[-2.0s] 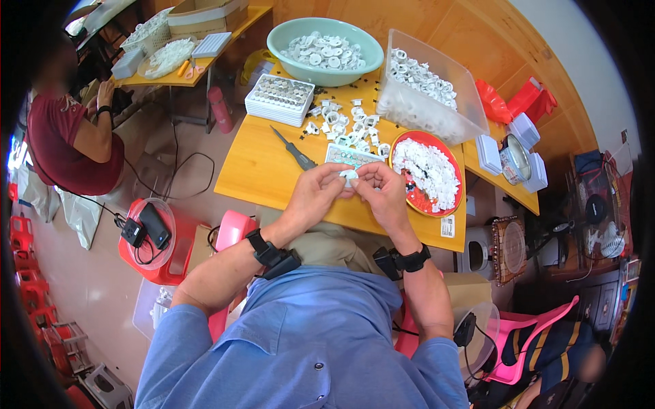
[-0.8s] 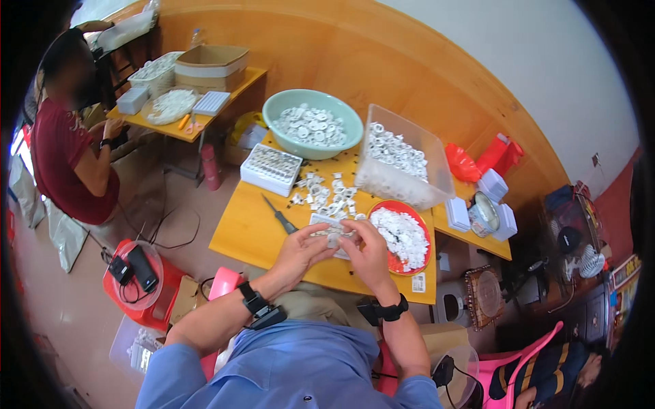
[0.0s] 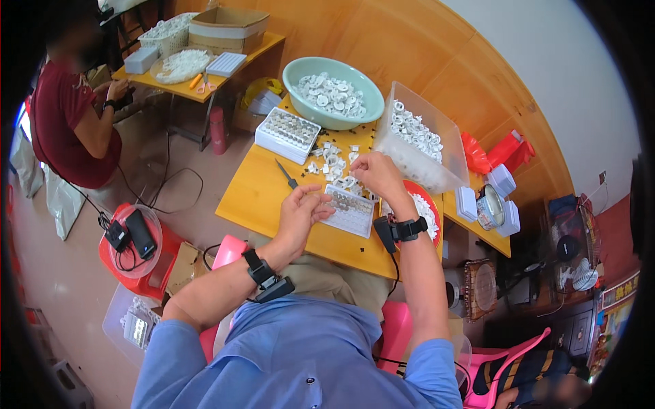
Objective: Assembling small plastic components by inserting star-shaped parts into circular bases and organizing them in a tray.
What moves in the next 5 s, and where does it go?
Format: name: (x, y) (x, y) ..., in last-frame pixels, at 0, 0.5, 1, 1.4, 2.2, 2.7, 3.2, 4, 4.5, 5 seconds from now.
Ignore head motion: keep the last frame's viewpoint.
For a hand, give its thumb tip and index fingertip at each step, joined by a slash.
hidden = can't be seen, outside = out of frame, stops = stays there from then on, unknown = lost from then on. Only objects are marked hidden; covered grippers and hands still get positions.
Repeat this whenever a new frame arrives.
white circular plastic base: hidden (347, 185) (342, 205) (342, 208) (329, 193) (336, 202) (341, 208) (324, 191) (328, 196) (338, 205)
silver button cell: hidden hidden hidden hidden hidden (354, 206) (342, 208) (323, 192) (327, 197) hidden
left hand: (318, 194)/(319, 188) (320, 195)/(322, 190) (331, 200)/(336, 201) (332, 204)/(337, 203) (317, 190)/(327, 185) (326, 199)/(336, 194) (332, 205)/(341, 200) (315, 189)/(323, 185) (319, 191)/(327, 188) (329, 201)/(339, 198)
right hand: (357, 173)/(353, 169) (356, 182)/(354, 181) (347, 201)/(346, 199) (350, 205)/(348, 203) (355, 214)/(352, 213) (361, 212)/(360, 208) (352, 212)/(352, 210) (354, 209)/(352, 205) (347, 212)/(346, 210) (351, 210)/(354, 207)

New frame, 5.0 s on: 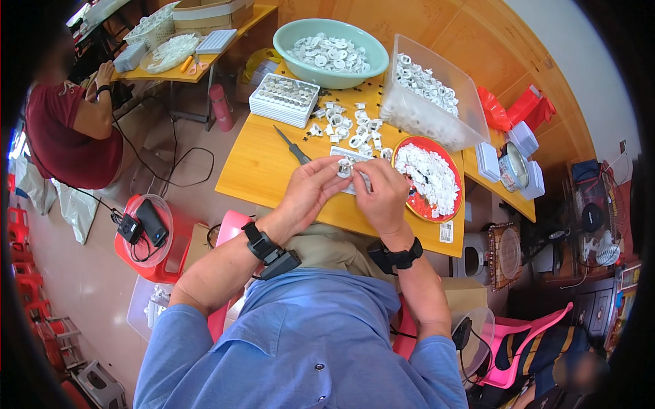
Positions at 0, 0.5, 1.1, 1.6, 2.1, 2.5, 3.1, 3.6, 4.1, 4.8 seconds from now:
small white plastic insert: hidden hidden hidden hidden hidden hidden hidden (414, 154) (368, 168) (357, 166)
left hand: (334, 164)/(345, 160) (338, 166)/(347, 161) (338, 170)/(345, 165) (338, 172)/(344, 165) (340, 173)/(348, 168) (347, 178)/(349, 170) (337, 169)/(349, 168) (335, 169)/(347, 165) (342, 170)/(353, 166) (328, 163)/(338, 158)
right hand: (359, 171)/(361, 168) (357, 175)/(355, 171) (355, 174)/(355, 172) (355, 173)/(355, 173) (351, 173)/(356, 170) (410, 148)/(407, 149) (405, 170)/(405, 165) (416, 157)/(412, 152) (372, 168)/(371, 165) (365, 167)/(368, 162)

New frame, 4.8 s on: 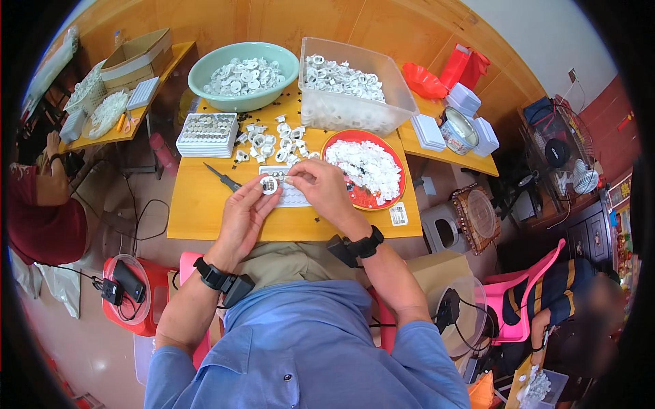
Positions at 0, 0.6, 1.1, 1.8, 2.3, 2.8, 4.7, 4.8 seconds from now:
white circular plastic base: (269, 185) (279, 188) (278, 187) (279, 191) (278, 194) (280, 189) stops
small white plastic insert: (286, 179) (278, 186) (277, 187) (279, 190) (278, 194) (279, 188) stops
left hand: (258, 184)/(268, 176) (268, 187)/(279, 180) (267, 187)/(278, 180) (275, 189)/(279, 181) (274, 190)/(276, 185) (275, 191)/(281, 179) (284, 201)/(277, 189) (285, 202)/(277, 189)
right hand: (293, 178)/(295, 172) (288, 186)/(285, 182) (285, 187)/(284, 182) (286, 188)/(284, 184) (281, 191)/(282, 188) (285, 188)/(284, 184) (291, 184)/(289, 181) (291, 185)/(289, 181)

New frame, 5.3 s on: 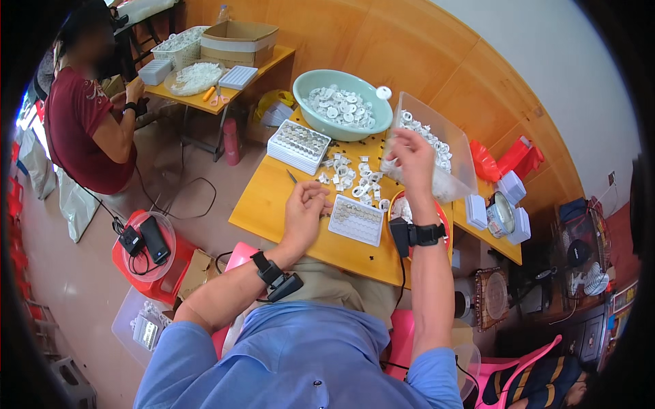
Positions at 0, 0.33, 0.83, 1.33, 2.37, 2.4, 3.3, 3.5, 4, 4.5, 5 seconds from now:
white circular plastic base: hidden hidden (343, 212) (352, 214) (322, 191) (321, 191) (344, 211) (345, 213) stops
silver button cell: hidden hidden hidden hidden hidden hidden (354, 214) (351, 215) (350, 217) (342, 210) (333, 203)
left hand: (322, 196)/(321, 185) (321, 196)/(320, 188) (338, 206)/(345, 200) (342, 211)/(349, 205) (313, 189)/(321, 182) (313, 190)/(321, 182) (335, 207)/(344, 201) unknown
right hand: (400, 139)/(397, 132) (349, 182)/(346, 181) (356, 215)/(354, 209) (360, 217)/(359, 209) (356, 225)/(346, 217) (354, 227)/(344, 219) (359, 219)/(360, 214) (358, 219)/(359, 214) (356, 222)/(357, 218) stops

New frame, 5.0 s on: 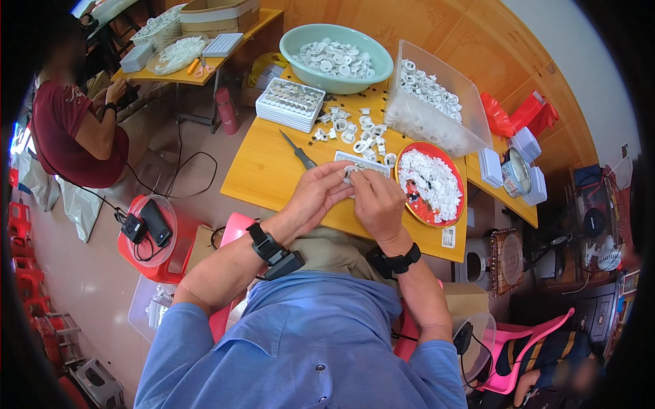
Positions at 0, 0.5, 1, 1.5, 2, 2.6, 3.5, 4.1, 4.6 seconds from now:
white circular plastic base: (350, 174) (323, 152) (332, 157) (336, 160) (337, 160) (352, 174) (351, 179) (345, 177) (345, 177)
left hand: (341, 170)/(353, 165) (315, 150)/(323, 143) (320, 155)/(330, 148) (324, 158)/(334, 151) (326, 158)/(337, 153) (341, 169)/(355, 165) (345, 175)/(355, 171) (337, 174)/(347, 169) (337, 175)/(347, 170)
right hand: (360, 184)/(358, 175) (369, 176)/(363, 170) (360, 180)/(356, 178) (360, 184)/(358, 185) (363, 188)/(360, 188) (363, 180)/(361, 175) (359, 181)/(360, 178) stops

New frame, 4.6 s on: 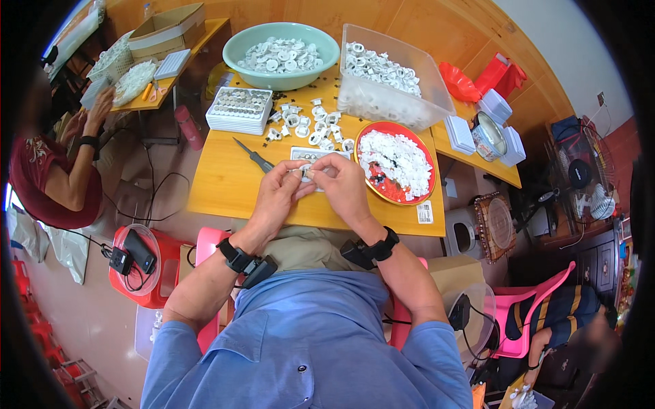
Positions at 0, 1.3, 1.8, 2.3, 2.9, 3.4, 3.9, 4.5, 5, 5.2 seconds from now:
small white plastic insert: hidden hidden hidden (374, 143) (313, 168) (313, 168) (312, 168) (308, 169) stops
right hand: (315, 175)/(318, 172) (378, 141)/(378, 139) (369, 162)/(367, 156) (375, 145)/(371, 144) (321, 168)/(320, 163) (321, 169)/(321, 165) (321, 169)/(322, 165) (316, 171)/(316, 164) stops

